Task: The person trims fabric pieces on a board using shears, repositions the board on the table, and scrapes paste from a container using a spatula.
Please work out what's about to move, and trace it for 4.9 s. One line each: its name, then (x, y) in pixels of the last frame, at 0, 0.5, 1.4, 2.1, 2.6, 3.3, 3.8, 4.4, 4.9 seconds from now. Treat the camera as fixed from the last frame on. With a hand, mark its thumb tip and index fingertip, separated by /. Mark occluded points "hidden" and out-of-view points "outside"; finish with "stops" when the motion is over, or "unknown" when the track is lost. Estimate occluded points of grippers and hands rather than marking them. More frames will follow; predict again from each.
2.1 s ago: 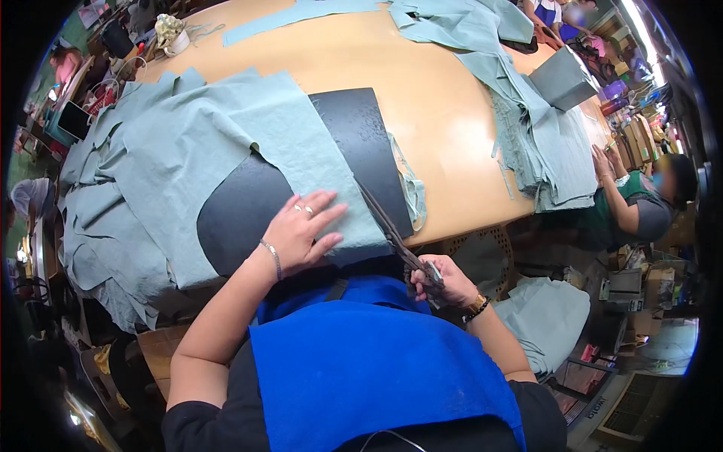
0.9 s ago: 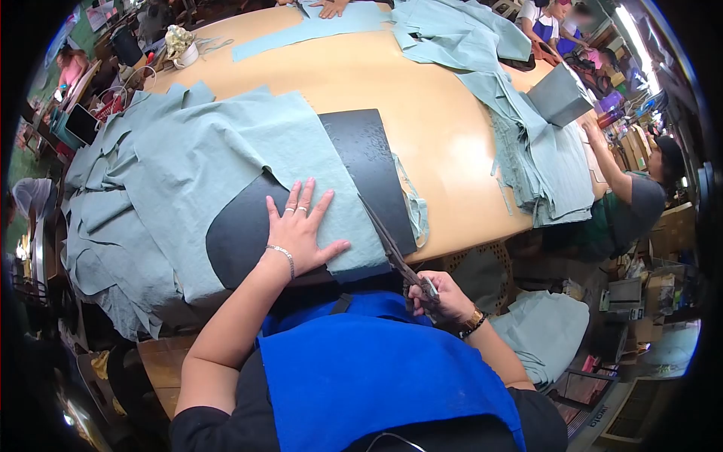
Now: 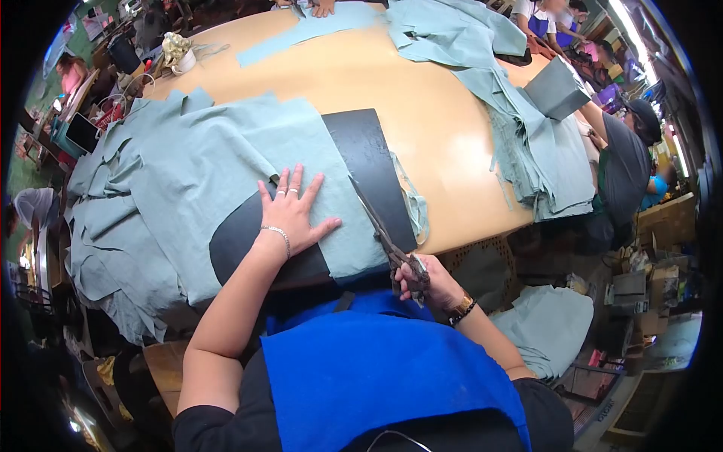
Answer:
large metal shears: (391, 247) (392, 250) (393, 248) (390, 253) (393, 252) (397, 262) (396, 260) stops
pale green fabric piece: (243, 166) (246, 174) (249, 169) hidden hidden hidden hidden (226, 180) (252, 174)
right hand: (401, 268)/(399, 275) (402, 269)/(399, 277) (405, 264)/(400, 277) (394, 272)/(391, 277) (401, 270)/(397, 280) (400, 282)/(401, 289) (398, 282)/(396, 285) (404, 277)/(402, 284) (398, 275)/(396, 279)

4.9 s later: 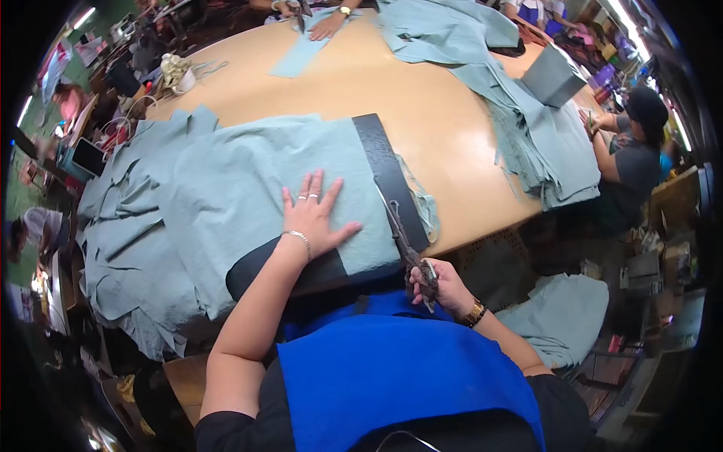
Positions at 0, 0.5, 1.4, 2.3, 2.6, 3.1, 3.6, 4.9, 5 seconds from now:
large metal shears: (409, 253) (410, 251) (411, 245) (415, 245) (410, 244) (476, 197) (492, 180) stops
pale green fabric piece: (262, 186) (267, 189) (277, 194) (285, 202) (285, 202) (288, 201) (152, 189) (159, 196) (159, 196)
bunch of fabric trimmings: (425, 206) (425, 206) (425, 206) (425, 206) (425, 206) (425, 206) (425, 206) (557, 327) hidden
right hand: (413, 274)/(411, 278) (411, 269)/(410, 277) (411, 258)/(408, 270) (415, 253)/(409, 265) (408, 258)/(401, 261) (476, 221)/(480, 226) (409, 167)/(412, 146) (555, 326)/(556, 326) (562, 321)/(562, 322)

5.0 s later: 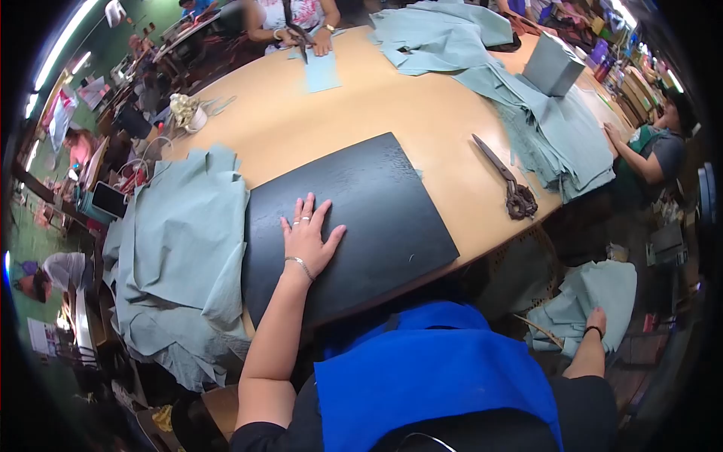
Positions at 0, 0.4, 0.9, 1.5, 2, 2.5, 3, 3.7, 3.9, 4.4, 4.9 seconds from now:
left hand: (342, 230)/(326, 203) (342, 230)/(327, 203) (342, 230)/(326, 203) (342, 231)/(328, 205) (277, 271)/(244, 250) (274, 275)/(247, 252) (282, 274)/(256, 254) (291, 270)/(269, 248) (292, 270)/(268, 247) (249, 200)/(241, 191) (183, 134)/(193, 139)
right hand: (594, 310)/(594, 310) (573, 230)/(579, 219) (427, 177)/(422, 164) (521, 224)/(528, 214) (440, 161)/(444, 144) (366, 166)/(378, 138) (386, 166)/(393, 138) (386, 162)/(392, 135) stops

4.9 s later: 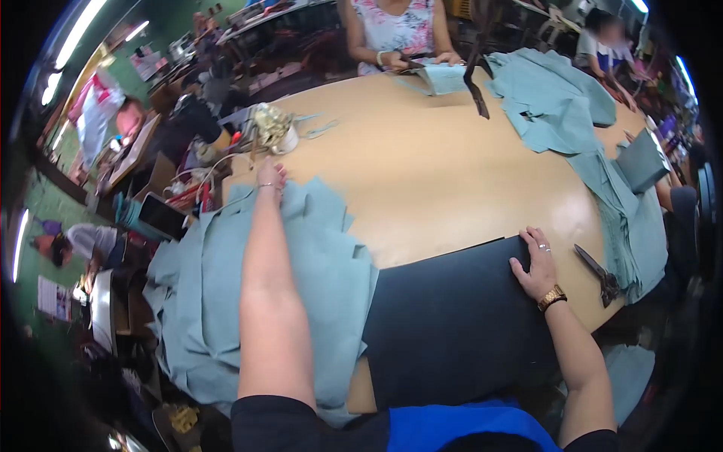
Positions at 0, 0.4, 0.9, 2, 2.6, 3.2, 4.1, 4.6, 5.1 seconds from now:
white mug of paste: (284, 139) (289, 142) (356, 147) (575, 283) (575, 295) (584, 291) stops
paste-encrusted lid: (270, 123) (274, 127) (337, 126) (588, 266) (590, 280) stops
wooden-handled spatula brush: (253, 145) (262, 152) (316, 158) (567, 282) (565, 288) (572, 290) stops
left hand: (267, 153)/(277, 160) (284, 140)/(290, 150) (338, 150)/(344, 162) (574, 287)/(567, 297) (577, 320)/(567, 309) (524, 360)/(521, 353) (388, 412)/(384, 404) (379, 420)/(377, 415) (496, 371)/(499, 359)
right hand: (515, 261)/(525, 234) (515, 262)/(525, 233) (515, 262)/(527, 236) (607, 277)/(612, 271) (581, 376)/(579, 374) (600, 269)/(604, 261) (612, 320)/(615, 316) (596, 327)/(598, 324) (572, 302)/(571, 293)

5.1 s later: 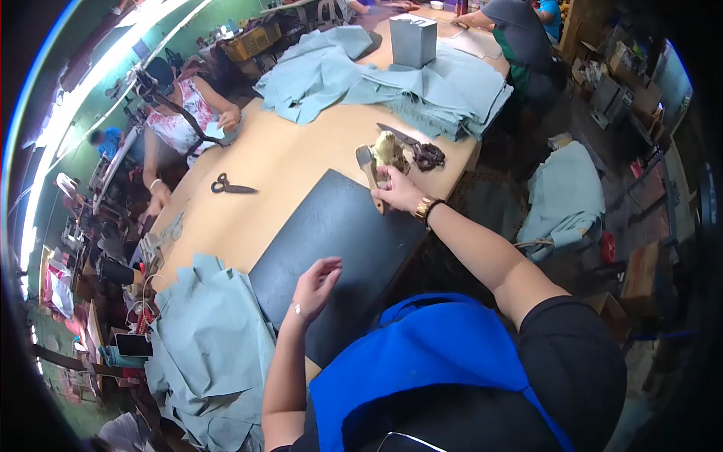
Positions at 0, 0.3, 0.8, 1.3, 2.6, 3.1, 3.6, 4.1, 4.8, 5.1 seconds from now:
paste-encrusted lid: (389, 153) (389, 153) (389, 153) (388, 158) (399, 124) stops
wooden-handled spatula brush: (371, 177) (378, 173) (388, 168) (382, 125) (396, 97) (393, 167) (364, 220) (370, 192) (362, 181) (364, 179)
left hand: (339, 271)/(339, 263) (379, 206)/(354, 179) (410, 175)/(370, 154) (404, 176)/(348, 157) (414, 189)/(377, 172) (398, 181)/(374, 163) (378, 217)/(357, 188) (390, 194)/(348, 177) (362, 175)/(355, 156) (361, 180)/(376, 172)
right hand: (371, 184)/(376, 180) (386, 183)/(388, 183) (411, 186)/(410, 190) (388, 152)/(399, 138) (400, 113)/(405, 108) (409, 178)/(402, 180) (408, 166)/(411, 163) (406, 170)/(410, 167) (381, 208)/(380, 214) (387, 186)/(383, 174)

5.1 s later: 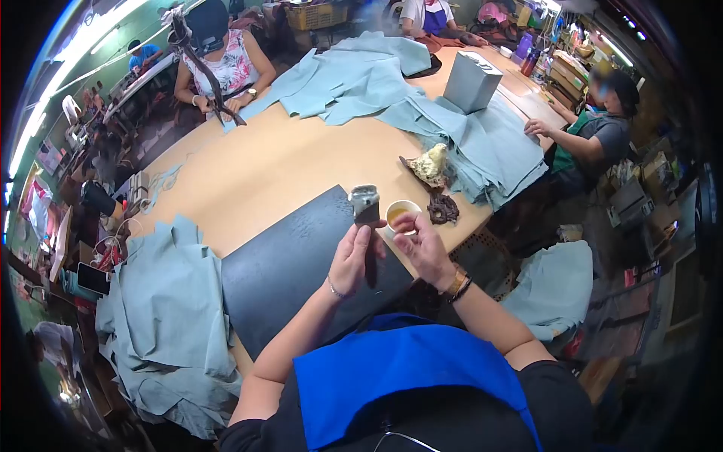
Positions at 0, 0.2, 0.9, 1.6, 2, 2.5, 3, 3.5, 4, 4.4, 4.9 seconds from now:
paste-encrusted lid: (428, 166) (428, 166) (436, 161) (292, 244) (278, 242) (292, 245) (301, 257) (290, 265) stops
wooden-handled spatula brush: (368, 226) (368, 226) (474, 199) (334, 229) (282, 236) (325, 242) (351, 269) (309, 297) (309, 304) (304, 304) (299, 301)
left hand: (366, 228)/(384, 222) (363, 225)/(381, 224) (439, 172)/(422, 144) (290, 243)/(274, 229) (264, 237)/(265, 229) (284, 242)/(270, 229) (303, 264)/(271, 240) (284, 285)/(301, 263) (282, 292)/(301, 275) (268, 279)/(288, 271) (269, 280)/(279, 279)
right hand: (389, 242)/(390, 225) (372, 254)/(369, 216) (474, 210)/(464, 205) (349, 243)/(337, 217) (298, 249)/(283, 231) (339, 252)/(328, 229) (364, 287)/(360, 264) (320, 313)/(318, 299) (320, 321)/(316, 308) (315, 318)/(313, 304) (311, 315)/(308, 300)

